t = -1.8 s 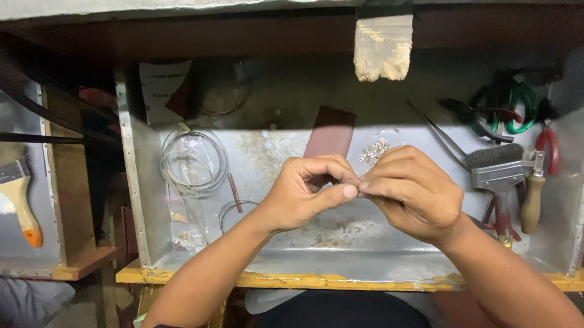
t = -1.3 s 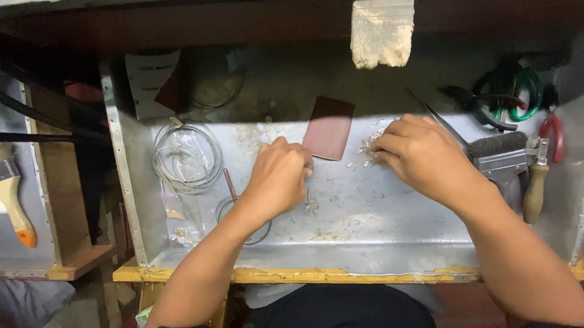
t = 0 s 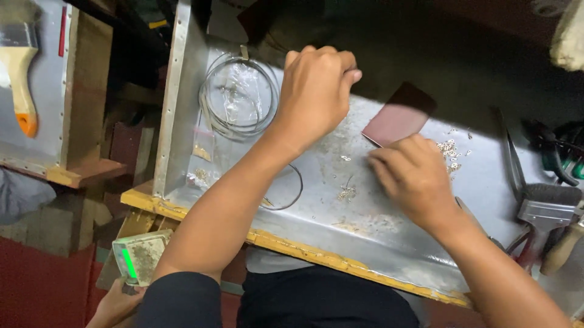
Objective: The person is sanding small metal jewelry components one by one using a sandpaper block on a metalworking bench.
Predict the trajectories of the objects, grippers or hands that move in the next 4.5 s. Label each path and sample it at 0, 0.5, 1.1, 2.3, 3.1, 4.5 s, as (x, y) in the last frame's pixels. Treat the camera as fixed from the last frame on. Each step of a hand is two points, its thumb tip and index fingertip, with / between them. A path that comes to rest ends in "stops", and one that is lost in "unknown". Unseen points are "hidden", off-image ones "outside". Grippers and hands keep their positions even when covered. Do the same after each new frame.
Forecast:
left hand: (353, 72)/(348, 82) (368, 87)/(374, 66) (375, 116)/(385, 100) (376, 120)/(387, 107) (376, 119)/(384, 108) (375, 118)/(393, 103)
right hand: (371, 157)/(374, 154) (488, 130)/(489, 134) (554, 128)/(556, 121) (573, 124)/(573, 130) (572, 121)/(575, 126) (479, 148)/(484, 143)

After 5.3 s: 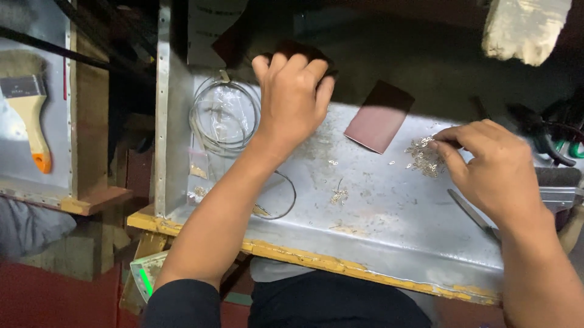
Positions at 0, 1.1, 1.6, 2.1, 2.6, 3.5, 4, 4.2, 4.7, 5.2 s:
small silver jewelry link: hidden hidden hidden (376, 140) (375, 140) (383, 131) (395, 122) (373, 140) (396, 116) (407, 112)
left hand: (324, 75)/(321, 78) (363, 124)/(378, 114) (366, 127)/(376, 112) (365, 128)/(380, 109) (361, 135)/(378, 115) (362, 134)/(374, 117) stops
right hand: (436, 144)/(440, 140) (354, 179)/(358, 177) (343, 192)/(348, 190) (381, 139)/(384, 137) (398, 142)/(399, 142) (390, 137)/(394, 137) (396, 139)/(400, 134) (375, 159)/(383, 154) (401, 128)/(404, 131) (419, 121)/(418, 121)

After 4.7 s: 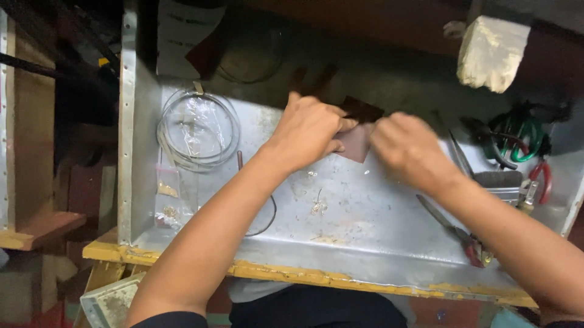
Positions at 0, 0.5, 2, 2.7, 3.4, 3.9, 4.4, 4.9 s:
small silver jewelry link: (370, 128) (380, 125) (357, 134) (357, 132) (348, 145) (357, 132) (373, 123) (373, 125)
right hand: (374, 140)/(377, 142) (390, 133)/(389, 134) (357, 146)/(365, 144) (366, 135)/(362, 135) (355, 155)/(353, 154) (362, 147)/(363, 151) (381, 131)/(379, 129) (383, 132)/(379, 132)

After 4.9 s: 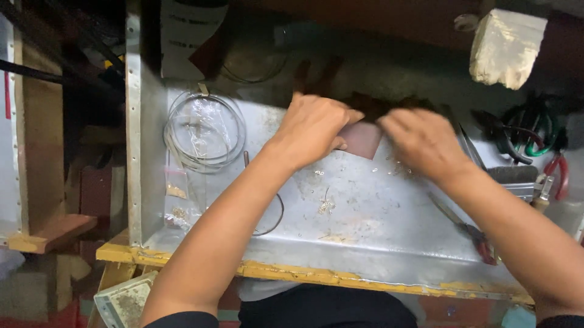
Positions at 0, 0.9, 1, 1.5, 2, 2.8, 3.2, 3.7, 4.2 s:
small silver jewelry link: (381, 121) (387, 117) (368, 132) (358, 127) (358, 136) (359, 137) (362, 135) (350, 146) (356, 142)
right hand: (390, 128)/(387, 128) (395, 124)/(394, 125) (375, 139)/(373, 141) (360, 132)/(362, 130) (366, 136)/(367, 137) (371, 145)/(365, 145) (366, 148)/(367, 142) (354, 165)/(359, 159) (362, 151)/(361, 151)

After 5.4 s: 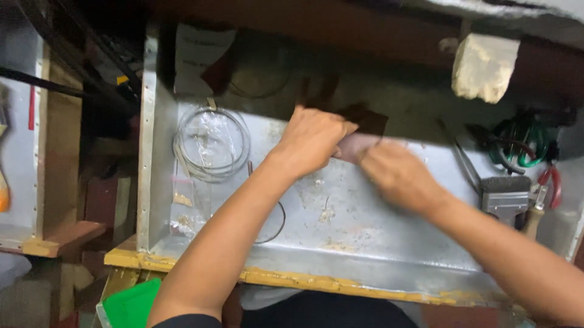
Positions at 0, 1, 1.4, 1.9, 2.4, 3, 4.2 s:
small silver jewelry link: (359, 156) (332, 174) hidden hidden hidden hidden hidden
right hand: (366, 167)/(364, 167) (345, 176)/(345, 176) (357, 175)/(360, 172) (356, 178)/(357, 177) (363, 147)/(365, 151) (361, 163)/(358, 163) (370, 161)/(367, 166)

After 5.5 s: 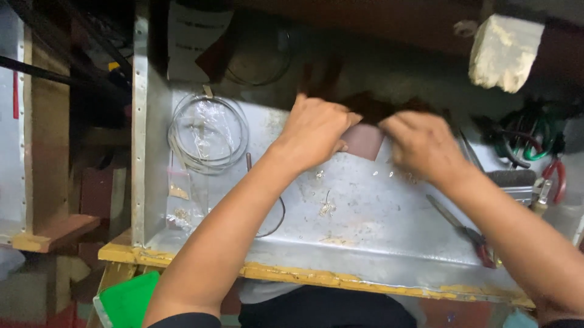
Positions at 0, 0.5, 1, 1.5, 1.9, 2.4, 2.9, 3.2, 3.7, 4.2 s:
small silver jewelry link: (381, 125) (359, 137) (359, 143) (372, 130) (377, 127) (382, 124) (366, 145) (368, 139) (337, 174) hidden
right hand: (388, 130)/(388, 133) (364, 138)/(364, 134) (360, 158)/(362, 151) (376, 141)/(381, 144) (379, 139)/(383, 137) (385, 136)/(388, 131) (370, 157)/(371, 158) (373, 153)/(375, 152) (339, 173)/(342, 172) (341, 196)/(346, 195)

